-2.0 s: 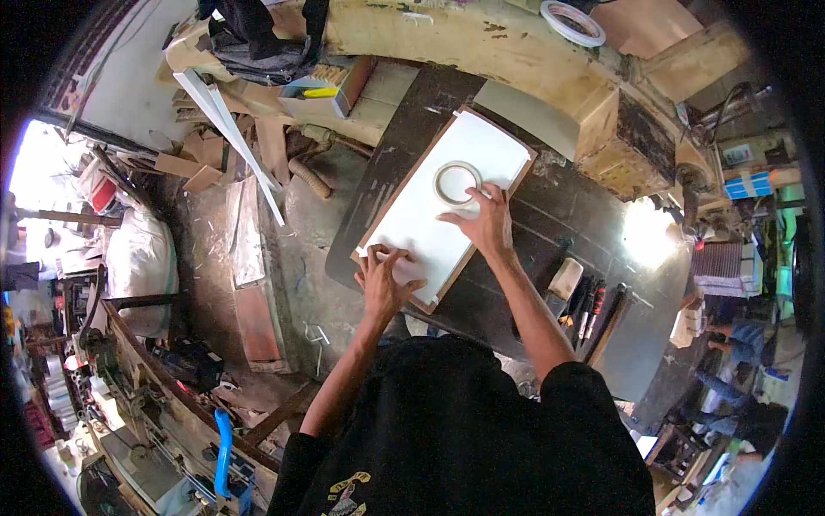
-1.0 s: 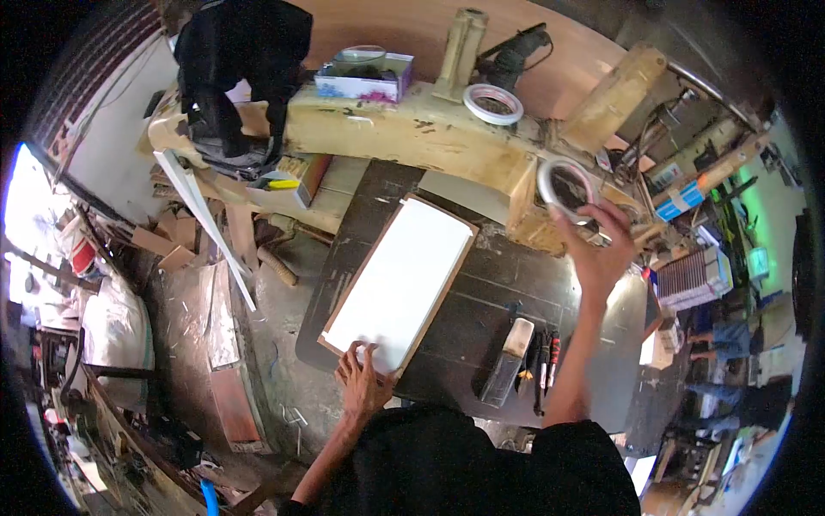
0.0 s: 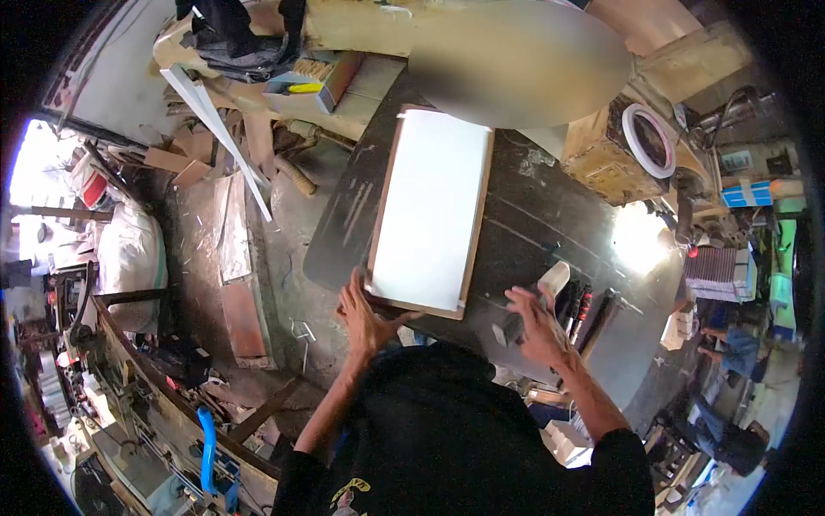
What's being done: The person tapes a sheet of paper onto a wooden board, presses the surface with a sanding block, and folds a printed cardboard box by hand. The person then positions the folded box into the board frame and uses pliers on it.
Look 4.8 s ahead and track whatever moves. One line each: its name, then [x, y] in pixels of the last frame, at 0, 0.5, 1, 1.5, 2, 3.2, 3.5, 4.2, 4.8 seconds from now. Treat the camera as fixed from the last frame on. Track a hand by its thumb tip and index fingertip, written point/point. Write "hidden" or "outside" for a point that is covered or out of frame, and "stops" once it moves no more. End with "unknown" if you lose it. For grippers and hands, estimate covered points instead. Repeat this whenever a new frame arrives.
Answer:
wooden board with white paper taped on: [432, 210] [441, 208] [446, 212] stops
dark sanding block with wooden tip: [535, 301] [583, 283] [576, 283] [605, 284] [581, 263] [575, 273] [549, 287] [536, 305] [522, 311]
left hand: [412, 314]/[354, 269] [477, 265]/[494, 232] [480, 267]/[501, 244] [490, 264]/[511, 240] [488, 263]/[508, 238] [491, 258]/[510, 234] [490, 257]/[510, 232] [477, 256]/[501, 232] [478, 255]/[502, 232]
right hand: [527, 332]/[510, 309] [580, 281]/[604, 264] [558, 290]/[591, 286] [606, 283]/[626, 274] [564, 255]/[588, 247] [559, 262]/[581, 259] [535, 272]/[557, 276] [519, 286]/[544, 289] [512, 301]/[537, 299]

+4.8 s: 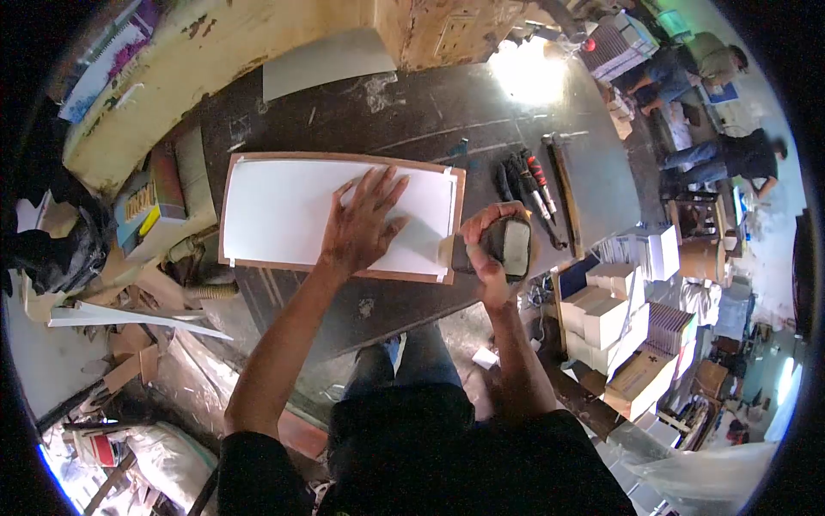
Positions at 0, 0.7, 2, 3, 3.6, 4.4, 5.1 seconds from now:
dark sanding block with wooden tip: [492, 249] [504, 286] [433, 264] [421, 267] [412, 223] [417, 181] [453, 114]
left hand: [403, 219]/[404, 178] [403, 220]/[402, 181] [381, 205]/[382, 177] [368, 209]/[378, 168] [369, 210]/[376, 165] [370, 210]/[376, 166] [396, 214]/[366, 162]
right hand: [472, 241]/[494, 215] [479, 327]/[502, 272] [419, 284]/[458, 213] [387, 285]/[430, 222] [387, 224]/[411, 181] [386, 181]/[410, 146] [414, 123]/[446, 79]

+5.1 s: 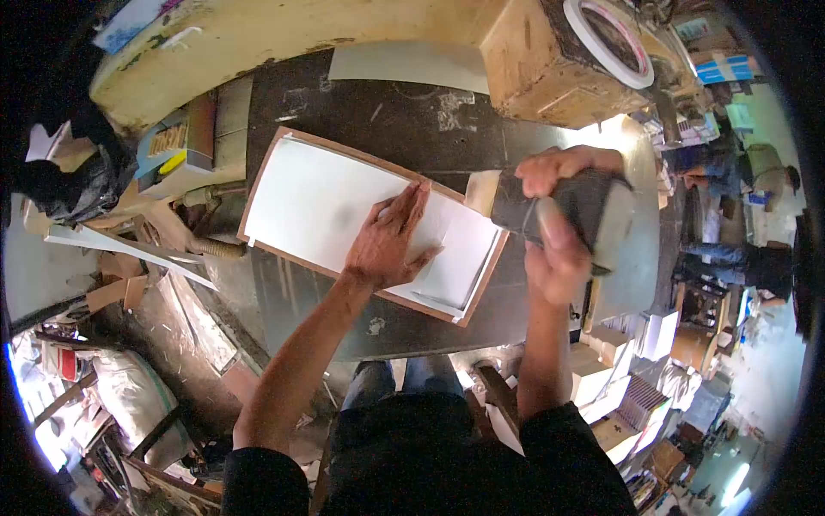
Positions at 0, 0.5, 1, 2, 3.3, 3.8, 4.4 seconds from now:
dark sanding block with wooden tip: [552, 212] [572, 198] [571, 212] [555, 221] [511, 290] [451, 313] [441, 312]
left hand: [436, 249]/[423, 187] [436, 248]/[425, 183] [434, 247]/[430, 188] [436, 247]/[432, 190] [429, 239]/[429, 191] [425, 235]/[430, 193] [416, 220]/[415, 182]
right hand: [508, 202]/[559, 169] [518, 183]/[578, 136] [547, 206]/[601, 171] [536, 213]/[564, 192] [505, 331]/[531, 265] [424, 320]/[457, 282] [413, 321]/[448, 283]

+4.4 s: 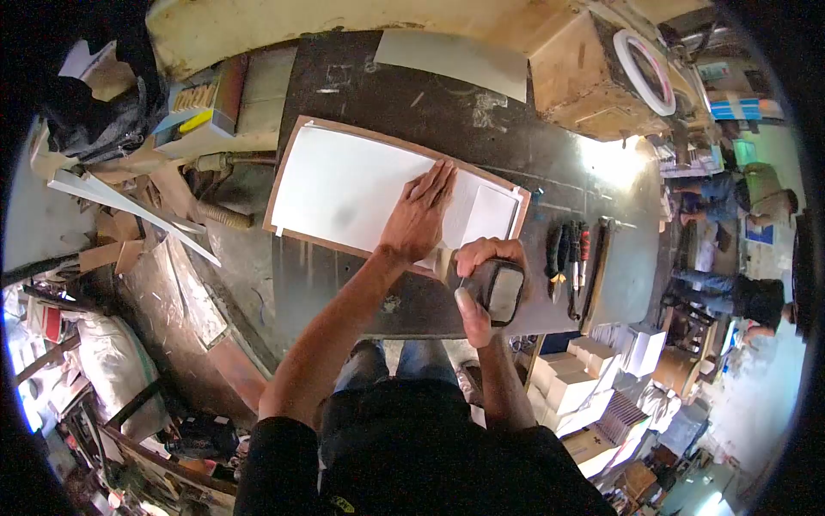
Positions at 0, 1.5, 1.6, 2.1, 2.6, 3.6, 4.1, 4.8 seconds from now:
dark sanding block with wooden tip: [483, 281] [429, 266] [440, 263] [402, 258] [432, 264] [425, 208] [442, 189] [447, 147]
left hand: [446, 205]/[450, 169] [393, 208]/[394, 159] [389, 202]/[394, 158] [375, 194]/[394, 161] unknown
right hand: [459, 287]/[490, 257] [395, 272]/[426, 232] [425, 274]/[457, 221] [375, 274]/[412, 231] [432, 287]/[442, 223] [398, 212]/[426, 180] [403, 194]/[430, 163] [414, 157]/[440, 127]

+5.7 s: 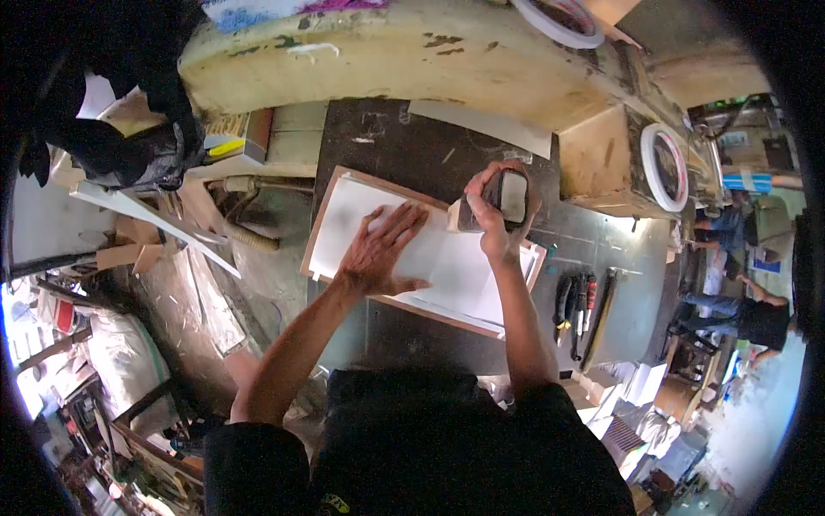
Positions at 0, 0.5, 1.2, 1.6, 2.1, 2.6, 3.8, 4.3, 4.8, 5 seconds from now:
dark sanding block with wooden tip: [494, 203] [518, 223] [529, 245] [546, 249] [538, 246] [466, 219] [458, 216] [417, 218] [389, 207] [383, 203]
right hand: [469, 193]/[491, 171] [484, 222]/[522, 185] [498, 240]/[526, 220] [526, 250]/[550, 229] [525, 241]/[547, 211] [432, 217]/[461, 192] [446, 222]/[463, 179] [403, 216]/[409, 194] [376, 203]/[380, 183] [370, 204]/[382, 159]

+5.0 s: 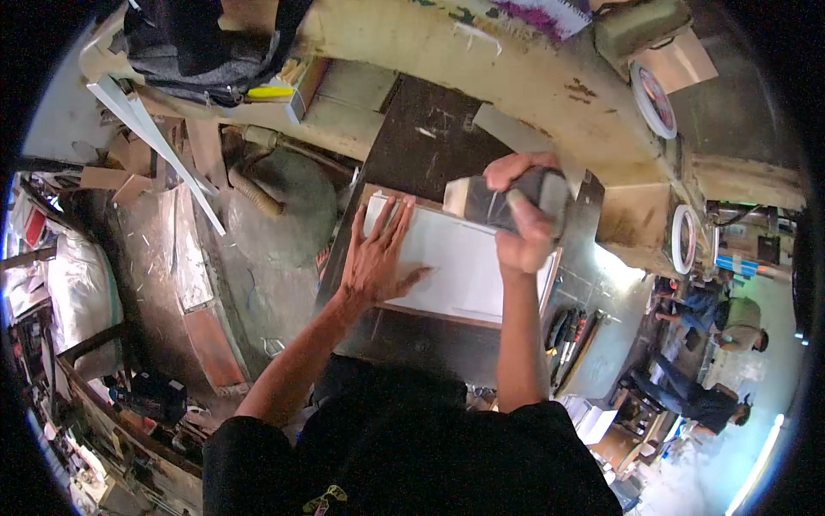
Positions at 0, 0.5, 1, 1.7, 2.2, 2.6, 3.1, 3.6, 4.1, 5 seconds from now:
dark sanding block with wooden tip: [507, 200] [514, 206] [481, 242] [465, 306] [468, 320] [465, 327] [497, 356] [515, 358] [496, 363] [455, 370]
left hand: [428, 272]/[411, 204] [415, 250]/[415, 206] [410, 245]/[415, 207] stops
right hand: [496, 197]/[517, 163] [514, 206]/[520, 163] [461, 240]/[480, 216] [449, 310]/[467, 283] [453, 321]/[469, 293] [443, 338]/[462, 308] [480, 369]/[502, 340] [506, 382]/[515, 337] [480, 388]/[491, 345] [444, 402]/[450, 360]

